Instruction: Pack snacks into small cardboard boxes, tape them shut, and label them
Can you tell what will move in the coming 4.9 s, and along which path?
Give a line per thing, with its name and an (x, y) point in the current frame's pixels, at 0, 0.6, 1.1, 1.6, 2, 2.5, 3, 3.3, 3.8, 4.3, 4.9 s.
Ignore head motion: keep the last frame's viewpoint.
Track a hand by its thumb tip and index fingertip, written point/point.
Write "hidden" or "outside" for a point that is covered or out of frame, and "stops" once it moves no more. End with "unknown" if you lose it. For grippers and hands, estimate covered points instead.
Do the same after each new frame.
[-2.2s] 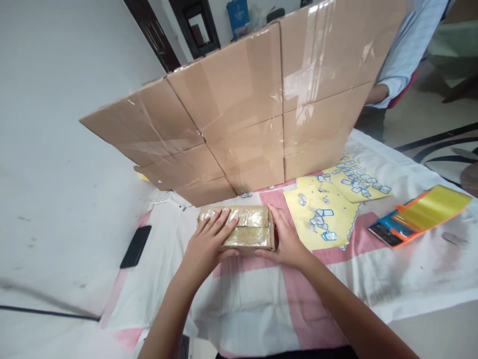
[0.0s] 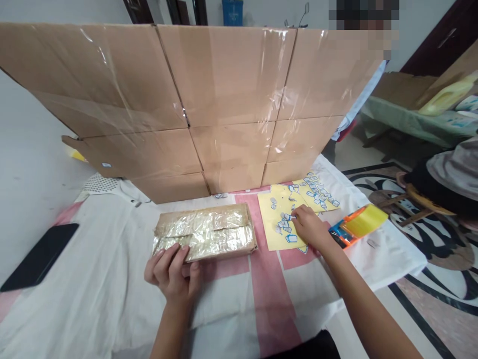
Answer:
small taped cardboard box: (205, 235) (204, 234) (204, 236) (204, 238) (205, 237) (204, 235) (228, 223) (223, 217) (218, 225) stops
left hand: (195, 258)/(187, 246) (195, 258)/(187, 246) (194, 259)/(186, 247) (195, 259)/(187, 248) (194, 259)/(186, 247) (196, 260)/(190, 254) (255, 263)/(249, 263) (217, 238)/(209, 220) (297, 248)/(304, 239) (299, 238)/(302, 219) (296, 236)/(299, 217)
right hand: (294, 218)/(291, 217) (299, 219)/(298, 219) (303, 221)/(301, 220) (305, 223)/(305, 220) (306, 222)/(304, 222) (307, 215)/(304, 210) (304, 220)/(302, 217) (308, 223)/(303, 219) (306, 224)/(304, 219) (309, 226)/(305, 223) (311, 225)/(305, 221)

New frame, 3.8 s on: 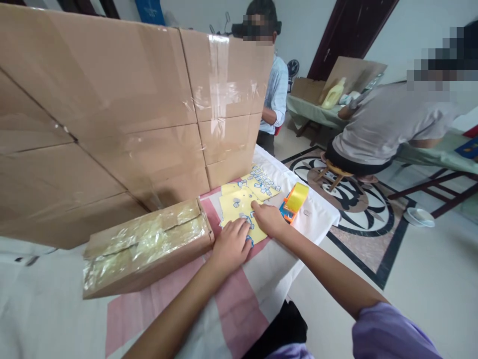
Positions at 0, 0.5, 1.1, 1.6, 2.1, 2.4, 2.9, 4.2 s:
small blue and white label sticker: hidden hidden (250, 214) (243, 219) (239, 249) (239, 262) (209, 231) hidden
left hand: (250, 239)/(255, 228) (252, 228)/(252, 210) (250, 227)/(249, 209) (246, 221)/(249, 225) (241, 255)/(234, 235) (227, 268)/(234, 270) (100, 274)/(83, 267) (93, 274)/(80, 262)
right hand: (257, 214)/(255, 209) (259, 214)/(256, 213) (259, 214)/(254, 211) (255, 220)/(254, 213) (253, 250)/(247, 251) (240, 267)/(235, 260) (213, 230)/(209, 235) (200, 254)/(194, 230)

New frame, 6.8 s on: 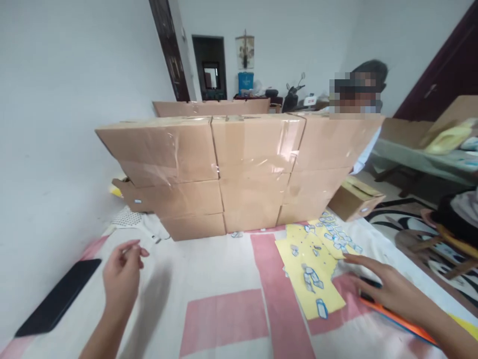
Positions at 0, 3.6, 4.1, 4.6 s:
yellow snack box: (116, 190) (93, 209) (200, 327) (217, 293)
left hand: (140, 251)/(138, 247) (74, 218)/(67, 222) outside/(176, 320) (177, 311)/(179, 299)

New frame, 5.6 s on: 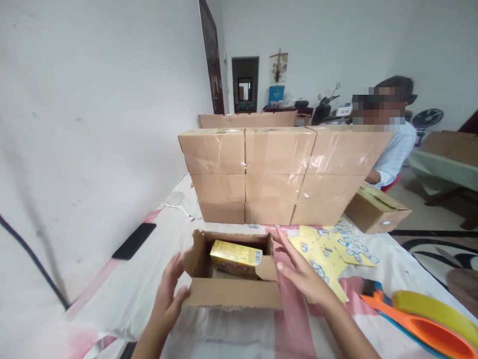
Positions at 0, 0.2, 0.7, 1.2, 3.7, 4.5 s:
small cardboard box with loose flaps: (232, 272) (233, 272) (236, 263) (239, 260) (232, 268) (233, 267)
left hand: (184, 284)/(184, 251) (184, 338)/(197, 263) (216, 296)/(226, 259) (217, 278)/(224, 258) outside (245, 280)/(241, 248)
right hand: (276, 262)/(273, 232) (275, 269)/(269, 245) (271, 255)/(265, 236) (271, 257)/(257, 250) (272, 264)/(259, 247) (442, 334)/(448, 346)

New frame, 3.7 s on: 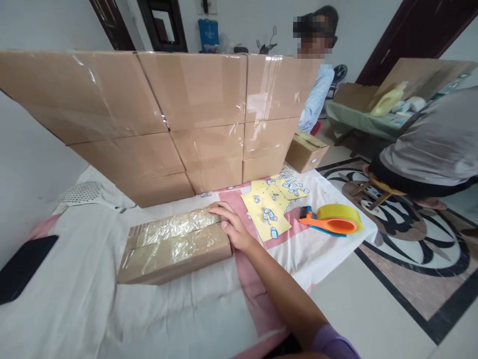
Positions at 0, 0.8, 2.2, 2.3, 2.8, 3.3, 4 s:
small cardboard box with loose flaps: (176, 246) (182, 244) (187, 230) stops
orange and blue tape dispenser with yellow tape roll: (331, 219) (337, 224) (274, 222) (275, 222) (282, 228) (272, 233) (269, 249)
left hand: (314, 324)/(296, 302) (199, 250)/(188, 221) (256, 255)/(263, 255) (261, 261)/(268, 260) (269, 287)/(275, 284) (251, 311)/(259, 304) (242, 308)/(242, 292)
right hand: (222, 224)/(208, 213) (345, 225)/(347, 230) (294, 227)/(272, 240) (297, 225)/(278, 239) (310, 220)/(287, 238) (303, 213)/(288, 227) (270, 254)/(263, 236)

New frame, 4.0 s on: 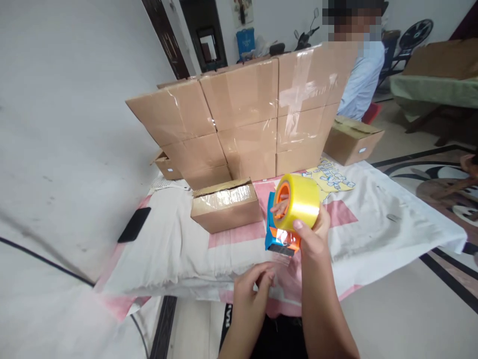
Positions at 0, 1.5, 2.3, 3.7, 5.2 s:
orange and blue tape dispenser with yellow tape roll: (292, 211) (277, 230) (278, 229) (272, 225) hidden
left hand: (271, 270)/(272, 261) (289, 274)/(282, 287) (275, 271)/(272, 288) (268, 271)/(269, 277) (231, 286)/(235, 286)
right hand: (293, 216)/(289, 206) (294, 189)/(278, 199) (292, 191)/(278, 201) (282, 192)/(272, 198) unknown

